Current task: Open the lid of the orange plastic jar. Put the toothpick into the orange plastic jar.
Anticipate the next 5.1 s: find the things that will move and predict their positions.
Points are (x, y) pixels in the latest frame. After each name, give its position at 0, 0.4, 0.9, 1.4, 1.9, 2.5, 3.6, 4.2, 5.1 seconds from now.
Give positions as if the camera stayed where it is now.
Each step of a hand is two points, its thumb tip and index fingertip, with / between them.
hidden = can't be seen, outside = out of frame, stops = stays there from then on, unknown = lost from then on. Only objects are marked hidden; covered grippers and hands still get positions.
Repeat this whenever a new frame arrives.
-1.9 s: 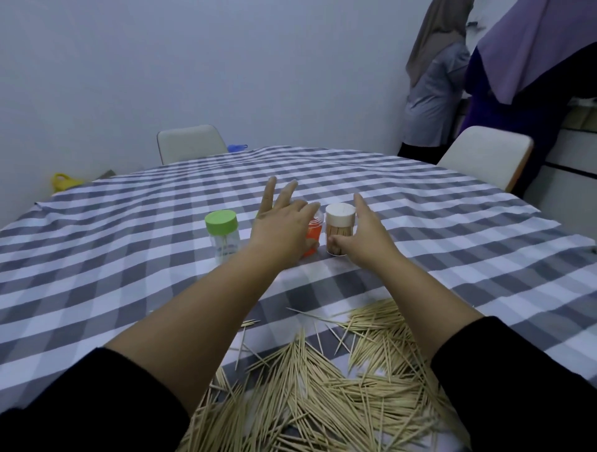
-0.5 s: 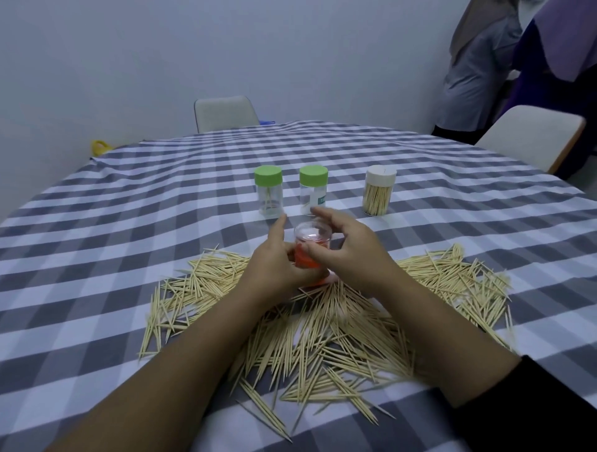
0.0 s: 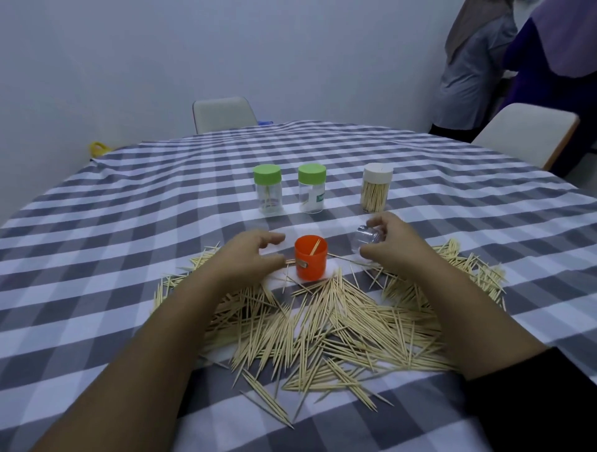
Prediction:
bunch of toothpicks: hidden hidden hidden hidden (291, 268) (287, 262) (291, 211) (298, 228) hidden
bunch of toothpicks: hidden hidden hidden hidden (333, 271) (340, 252) (344, 189) (312, 246) hidden
left hand: (288, 255)/(286, 230) (286, 261)/(292, 259) (278, 263)/(284, 266) (302, 318)/(278, 265) (278, 270)/(282, 271) (260, 284)/(265, 270) (295, 209)/(292, 191) (300, 223)/(296, 212) (287, 264)/(275, 267)
right hand: (358, 246)/(362, 218) (356, 258)/(370, 240) (325, 293)/(363, 289) (345, 298)/(357, 294) (345, 286)/(347, 272) (353, 267)/(354, 261) (343, 190)/(329, 193) (314, 218)/(312, 214) (349, 297)/(366, 286)

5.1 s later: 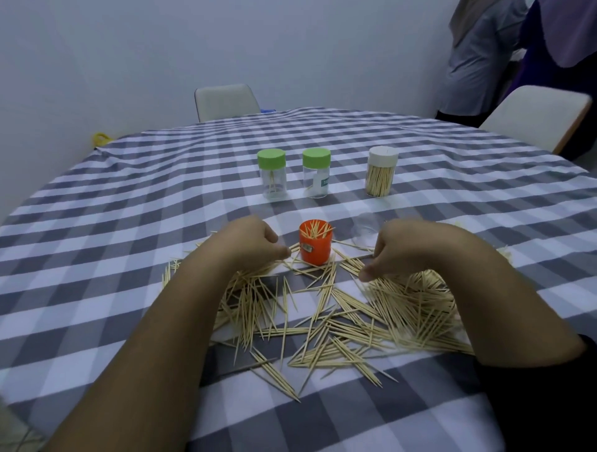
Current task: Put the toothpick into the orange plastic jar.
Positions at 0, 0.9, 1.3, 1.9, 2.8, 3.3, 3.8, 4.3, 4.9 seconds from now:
bunch of toothpicks: hidden hidden hidden hidden (281, 198) (308, 218) hidden hidden hidden
bunch of toothpicks: hidden hidden hidden (353, 221) (346, 183) (317, 222) hidden hidden hidden
left hand: (292, 247)/(280, 251) (264, 255)/(262, 242) (254, 255)/(255, 253) (256, 238)/(264, 229) (279, 189)/(280, 176) (311, 200)/(307, 190) (285, 176)/(306, 185) (297, 230)/(297, 240) (324, 340)/(313, 308)
right hand: (354, 279)/(371, 268) (349, 273)/(344, 258) (345, 277)/(342, 260) (356, 230)/(354, 241) (346, 181)/(331, 182) (321, 204)/(309, 203) (337, 183)/(328, 182) (374, 256)/(365, 257) (386, 305)/(392, 295)

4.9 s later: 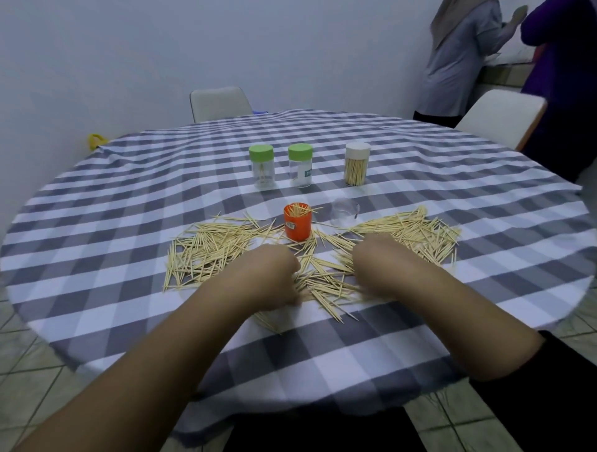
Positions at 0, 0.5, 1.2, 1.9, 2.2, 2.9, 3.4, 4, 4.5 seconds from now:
bunch of toothpicks: hidden hidden (291, 213) (265, 180) (281, 190) (295, 209) hidden hidden hidden
bunch of toothpicks: hidden hidden (340, 211) (328, 176) (312, 182) (307, 203) (305, 204) hidden hidden
left hand: (303, 294)/(295, 273) (284, 277)/(295, 266) (289, 212)/(294, 220) (265, 170)/(273, 172) (282, 179)/(288, 180) (284, 186)/(294, 180) (288, 191)/(298, 191) (295, 197)/(296, 189) (314, 217)/(289, 180)
right hand: (355, 269)/(361, 263) (359, 253)/(354, 247) (347, 218)/(341, 226) (329, 166)/(320, 167) (306, 180)/(299, 179) (302, 213)/(311, 185) (317, 197)/(314, 199) (311, 189)/(303, 186) (301, 181)/(303, 168)

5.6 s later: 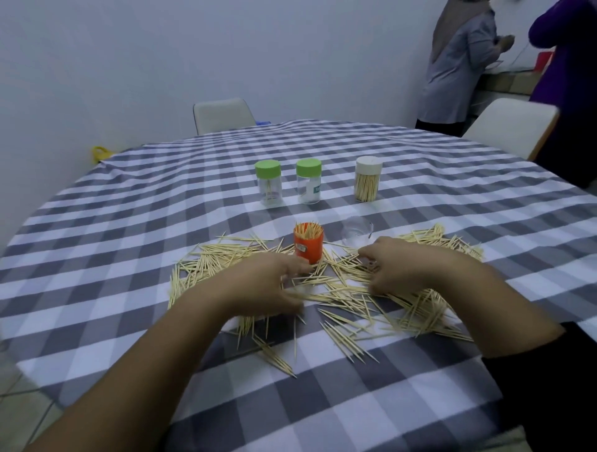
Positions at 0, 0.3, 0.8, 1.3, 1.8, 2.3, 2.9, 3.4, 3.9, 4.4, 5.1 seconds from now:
bunch of toothpicks: hidden hidden hidden hidden (293, 212) (267, 189) (290, 208) (293, 207) (302, 223) hidden hidden
bunch of toothpicks: hidden hidden hidden hidden (341, 208) (332, 198) (322, 207) (317, 208) (310, 224) hidden hidden
left hand: (307, 299)/(318, 259) (311, 284)/(322, 266) (298, 282)/(312, 262) (289, 278)/(301, 259) (290, 216)/(299, 215) (275, 193)/(275, 183) (299, 209)/(302, 204) (296, 210)/(303, 203) (305, 235)/(308, 205) (316, 248)/(294, 200) (305, 252)/(287, 205)
right hand: (370, 285)/(360, 261) (361, 272)/(356, 265) (358, 262)/(352, 256) (349, 260)/(348, 258) (338, 209)/(331, 218) (336, 188)/(325, 188) (320, 204)/(310, 207) (312, 206)/(306, 206) (315, 212)/(309, 197) (313, 209)/(311, 187) (311, 208)/(301, 192)

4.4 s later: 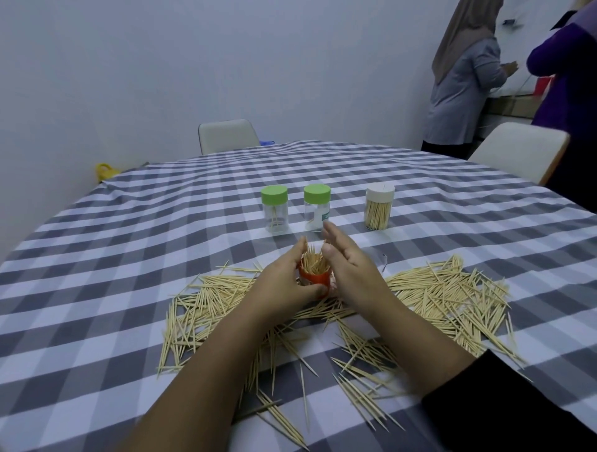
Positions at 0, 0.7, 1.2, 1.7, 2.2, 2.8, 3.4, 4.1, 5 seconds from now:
bunch of toothpicks: hidden hidden hidden hidden hidden (283, 300) (287, 297) (270, 254) (293, 234)
bunch of toothpicks: hidden hidden hidden hidden hidden hidden hidden (359, 248) (333, 234)
left hand: (326, 285)/(302, 230) (314, 288)/(295, 235) (283, 289)/(281, 255) (289, 290)/(285, 280) (274, 284)/(290, 276) (270, 299)/(277, 290) (260, 304)/(274, 287) (264, 255)/(270, 248) (296, 238)/(295, 223)
right hand: (323, 242)/(320, 218) (321, 242)/(310, 223) (345, 290)/(333, 259) (340, 310)/(340, 291) (322, 300)/(347, 291) (362, 303)/(356, 304) (351, 299)/(348, 292) (355, 244)/(348, 253) (330, 230)/(323, 225)

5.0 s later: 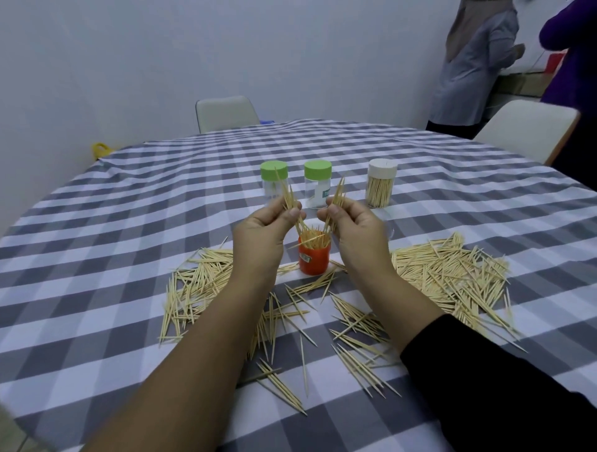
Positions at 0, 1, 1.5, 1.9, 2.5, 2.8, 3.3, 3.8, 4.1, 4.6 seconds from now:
bunch of toothpicks: (293, 209) (312, 236) hidden hidden hidden hidden hidden hidden hidden hidden
bunch of toothpicks: (334, 209) (329, 223) hidden hidden hidden hidden hidden hidden hidden hidden
bunch of toothpicks: hidden hidden (281, 387) (281, 387) (281, 387) (281, 387) (281, 387) (290, 393) (294, 366) (297, 298)
bunch of toothpicks: hidden hidden (361, 371) (361, 371) (361, 371) (361, 371) (361, 371) (361, 371) (359, 367) (343, 310)
left hand: (296, 213)/(295, 197) (309, 225)/(308, 216) (324, 261)/(303, 207) (327, 258)/(314, 227) (312, 251)/(320, 233) (312, 254)/(303, 207) (298, 249)/(284, 208) (294, 411)/(323, 349) (299, 383)/(317, 364) (294, 306)/(297, 295)
right hand: (331, 205)/(324, 199) (334, 210)/(323, 204) (323, 205)/(322, 189) (322, 217)/(312, 215) (303, 231)/(300, 209) (304, 234)/(306, 201) (347, 237)/(341, 229) (348, 351)/(361, 316) (332, 369)/(358, 320) (355, 315)/(357, 315)

